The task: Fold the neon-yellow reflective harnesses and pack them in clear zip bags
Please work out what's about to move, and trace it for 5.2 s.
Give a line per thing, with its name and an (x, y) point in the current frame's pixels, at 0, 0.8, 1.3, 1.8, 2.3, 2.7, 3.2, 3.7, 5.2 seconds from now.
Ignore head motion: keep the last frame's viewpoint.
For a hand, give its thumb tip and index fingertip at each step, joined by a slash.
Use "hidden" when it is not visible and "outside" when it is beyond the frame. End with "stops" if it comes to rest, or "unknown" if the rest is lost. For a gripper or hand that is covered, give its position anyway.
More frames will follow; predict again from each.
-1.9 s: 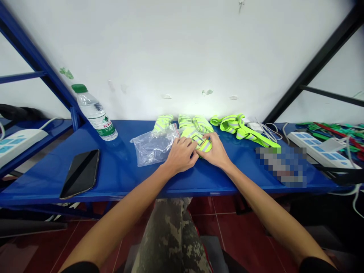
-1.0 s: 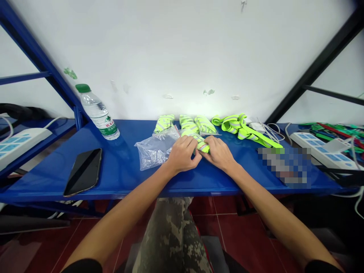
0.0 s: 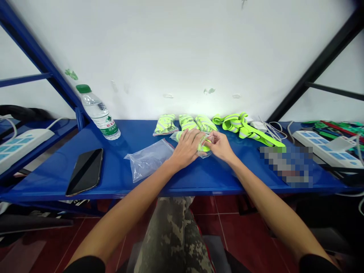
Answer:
clear zip bag with folded neon-yellow harness: (195, 143) (196, 127) (180, 139) (181, 142) (185, 145) (187, 144) (188, 146) (186, 145) (184, 145)
left hand: (207, 151)/(206, 136) (211, 128)/(204, 120) (199, 132)/(190, 122) (198, 131)/(189, 123) (197, 138)/(196, 125) (199, 138)/(198, 126) (203, 142)/(200, 129) (194, 127)/(193, 133) (190, 122)/(190, 127)
right hand: (200, 142)/(211, 143) (208, 129)/(213, 129) (199, 132)/(194, 130) (193, 136)/(193, 144) (193, 138)/(185, 131) (195, 136)/(190, 132) (197, 136)/(200, 145) (201, 141)/(200, 138) (198, 143)/(200, 147)

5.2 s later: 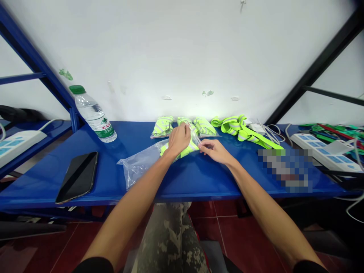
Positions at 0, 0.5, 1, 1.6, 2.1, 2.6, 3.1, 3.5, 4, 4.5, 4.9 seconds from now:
left hand: (189, 125)/(189, 130) (187, 124)/(187, 129) (187, 125)/(186, 129) (189, 129)/(188, 132) (191, 133)/(190, 134) (188, 131)/(187, 132) (187, 129)/(187, 132) (186, 129)/(185, 132) (186, 129)/(186, 132) stops
right hand: (197, 146)/(199, 151) (200, 147)/(202, 141) (198, 146)/(203, 141) (196, 145)/(201, 142) (195, 146)/(201, 143) (197, 147)/(201, 141) (196, 146)/(200, 148) (197, 147)/(200, 149) (197, 147)/(200, 148) (196, 147)/(199, 148) (196, 148)/(198, 144)

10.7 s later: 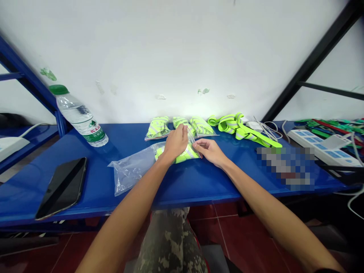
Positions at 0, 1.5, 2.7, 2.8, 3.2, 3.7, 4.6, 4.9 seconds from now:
clear zip bag with folded neon-yellow harness: (179, 151) (179, 153) (180, 153) (181, 153) (181, 154) (181, 154) (180, 152) (188, 147)
left hand: (187, 127)/(187, 134) (191, 129)/(190, 135) (195, 133)/(193, 137) (195, 133)/(194, 137) (194, 132)/(193, 135) (193, 132)/(193, 134) (189, 130)/(189, 129) (192, 135)/(184, 143)
right hand: (192, 145)/(193, 148) (193, 143)/(195, 146) (193, 143)/(196, 145) (193, 143)/(196, 145) (194, 142)/(196, 144) (195, 140)/(195, 143) (191, 131)/(191, 134) (200, 128)/(199, 132)

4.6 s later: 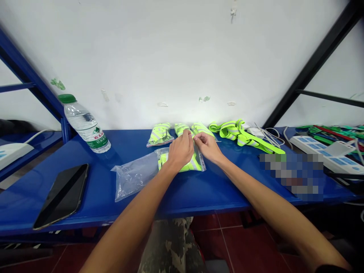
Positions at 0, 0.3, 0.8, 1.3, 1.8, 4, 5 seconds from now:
clear zip bag with folded neon-yellow harness: (182, 159) (191, 154) (194, 152) (191, 151) (195, 144) (187, 152) hidden
left hand: (192, 137)/(191, 136) (194, 141)/(186, 149) (193, 138)/(186, 147) (190, 131)/(185, 134) (196, 133)/(192, 139) (178, 123)/(182, 135) (169, 140)/(167, 135)
right hand: (193, 138)/(193, 141) (202, 135)/(201, 139) (202, 136)/(203, 148) (196, 140)/(195, 141) (201, 136)/(204, 129) (185, 148)/(191, 145) unknown

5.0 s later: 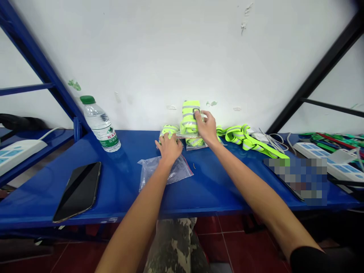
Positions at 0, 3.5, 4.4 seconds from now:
loose neon-yellow reflective harness: (246, 139) (231, 130) (209, 154)
left hand: (178, 140)/(176, 135) (178, 127)/(177, 129) (190, 133)/(188, 132)

